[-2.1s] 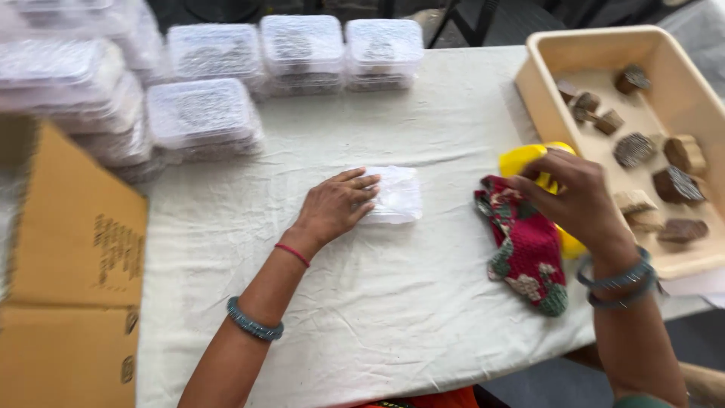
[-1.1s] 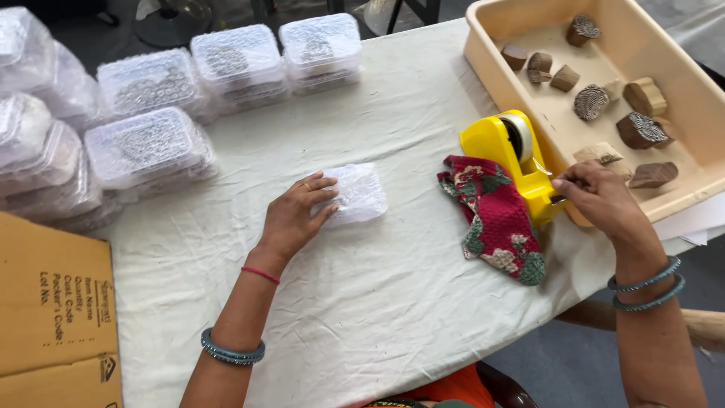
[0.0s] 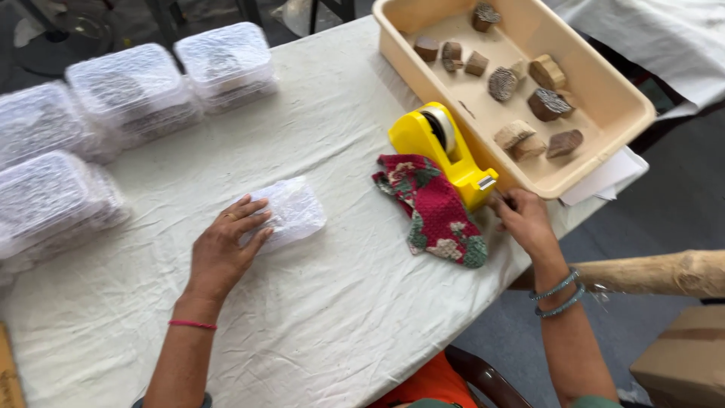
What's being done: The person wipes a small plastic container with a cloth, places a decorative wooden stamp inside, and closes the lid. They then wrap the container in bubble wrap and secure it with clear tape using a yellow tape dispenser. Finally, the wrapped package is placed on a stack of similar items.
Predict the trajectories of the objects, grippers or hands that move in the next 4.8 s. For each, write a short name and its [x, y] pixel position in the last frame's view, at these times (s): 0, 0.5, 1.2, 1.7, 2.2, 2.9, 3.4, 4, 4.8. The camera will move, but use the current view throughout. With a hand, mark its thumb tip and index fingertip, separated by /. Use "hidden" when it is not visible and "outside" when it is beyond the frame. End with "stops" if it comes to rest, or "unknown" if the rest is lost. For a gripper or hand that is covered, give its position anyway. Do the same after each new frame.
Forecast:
strip of clear tape: [494, 192] [404, 188] [268, 183] [269, 184] [271, 190] hidden hidden hidden hidden
left hand: [269, 232]/[269, 217] [268, 226]/[268, 216] [274, 225]/[272, 216] [274, 225]/[273, 215] [274, 226]/[270, 217] [275, 224]/[271, 213] [275, 227]/[250, 186] [271, 236]/[253, 227] [269, 240]/[253, 227]
right hand: [491, 201]/[491, 206] [334, 189]/[341, 194] [268, 182]/[283, 186] [275, 183]/[285, 185] [274, 186]/[279, 175] [291, 198]/[318, 182] [431, 167]/[438, 159] [484, 173]/[488, 170] [505, 188]/[501, 190]

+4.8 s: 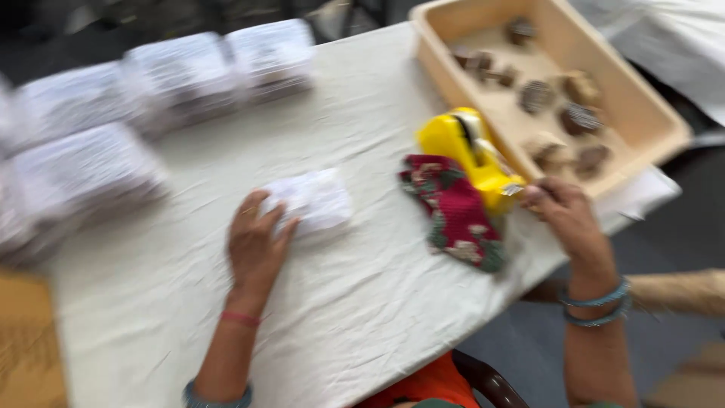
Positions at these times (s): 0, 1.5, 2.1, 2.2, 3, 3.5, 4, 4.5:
strip of clear tape: [521, 194] [299, 198] [290, 193] [290, 192] hidden hidden hidden hidden
right hand: [528, 189]/[523, 191] [309, 196]/[330, 197] [286, 187]/[305, 185] [287, 187]/[304, 184] [315, 194]/[347, 172] [515, 153]/[517, 151] [513, 177]/[514, 175] [510, 173]/[515, 174]

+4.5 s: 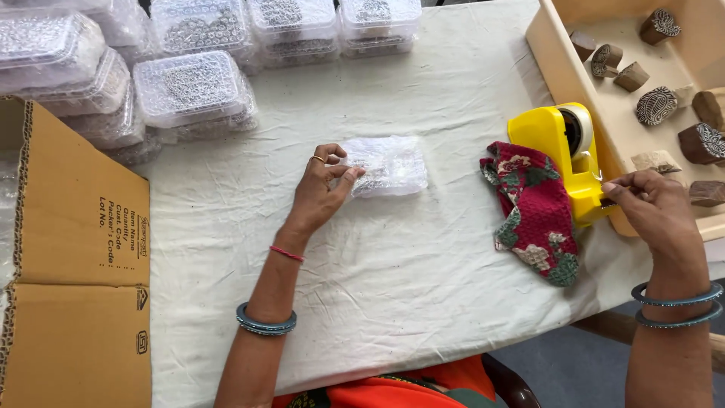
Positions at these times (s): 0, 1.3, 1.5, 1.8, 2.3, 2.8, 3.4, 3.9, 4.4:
strip of clear tape: hidden [606, 180] [617, 203] [611, 215] [614, 225] [499, 199] [367, 169] [371, 170] hidden
left hand: [357, 178]/[360, 172] [359, 185]/[360, 183] [361, 185]/[365, 175] [359, 190]/[368, 179] [362, 192]/[370, 180] [363, 184]/[368, 175] [365, 188]/[363, 173] [367, 189]/[362, 155] [348, 151]/[342, 135]
right hand: [608, 189]/[613, 191] [621, 190]/[624, 194] [624, 205]/[623, 205] [617, 221]/[616, 225] [616, 228]/[611, 229] [540, 204]/[537, 203] [369, 170]/[381, 170] [374, 179]/[409, 159] [436, 153]/[441, 151]

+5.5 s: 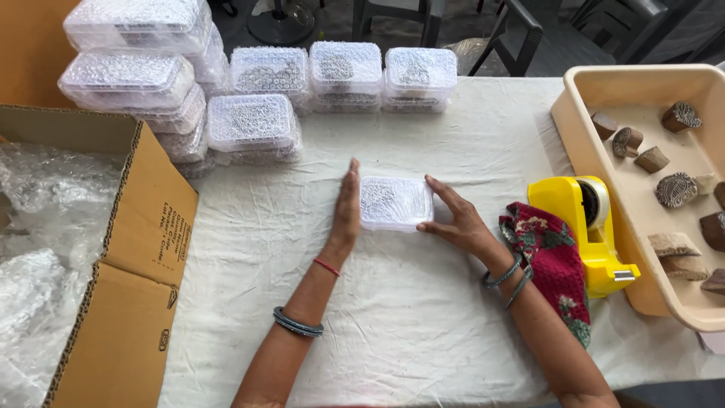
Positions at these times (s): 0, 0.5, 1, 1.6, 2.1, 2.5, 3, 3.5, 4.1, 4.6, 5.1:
bubble-wrapped small plastic container: [395, 203] [399, 199] [394, 200] [390, 144] [324, 110] [274, 85] [292, 33] [272, 48] [269, 51] [269, 51] [273, 58]
left hand: [351, 179]/[355, 162] [335, 176]/[346, 164] [364, 186]/[357, 170] [340, 175]/[360, 172] [352, 179]/[371, 181] [356, 177]/[371, 182] [356, 177]/[370, 181] [359, 175]/[373, 181] [363, 179]/[375, 184] stops
right hand: [419, 230]/[430, 178] [426, 214]/[437, 169] [427, 206]/[435, 175] [421, 149]/[411, 145] [357, 98]/[356, 102] [308, 81]/[313, 81] [318, 32]/[324, 35] [289, 41]/[306, 44] [279, 74]/[273, 22] [279, 76]/[274, 35] [331, 90]/[331, 73]

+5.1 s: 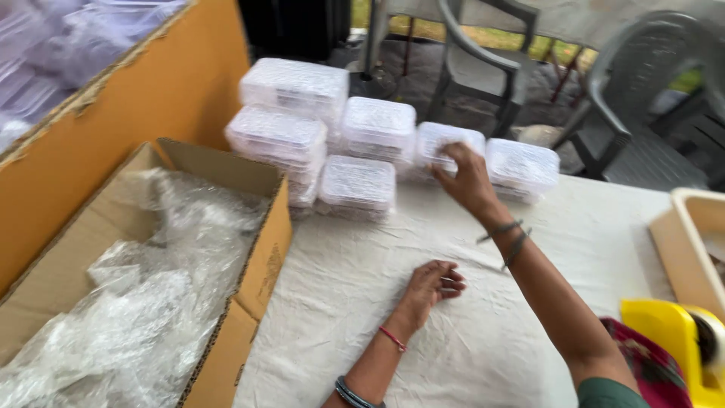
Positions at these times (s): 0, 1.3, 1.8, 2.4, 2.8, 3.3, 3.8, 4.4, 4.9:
red and green floral cloth: [646, 363] [646, 363] [646, 363] [646, 363] [646, 363] [646, 363] [646, 363] outside [554, 355]
round carved wooden stamp: hidden outside outside outside outside outside [723, 398] [514, 328] [497, 327]
left hand: [446, 265]/[455, 268] [427, 280]/[435, 279] [429, 280]/[436, 278] [441, 282]/[449, 281] [442, 282]/[449, 280] [449, 282]/[454, 281] [471, 295]/[477, 287] [470, 301]/[476, 289] [462, 283]/[478, 298]
right hand: [430, 173]/[433, 157] outside outside outside outside outside [627, 323]/[607, 298] [624, 403]/[632, 338] [576, 344]/[583, 337]

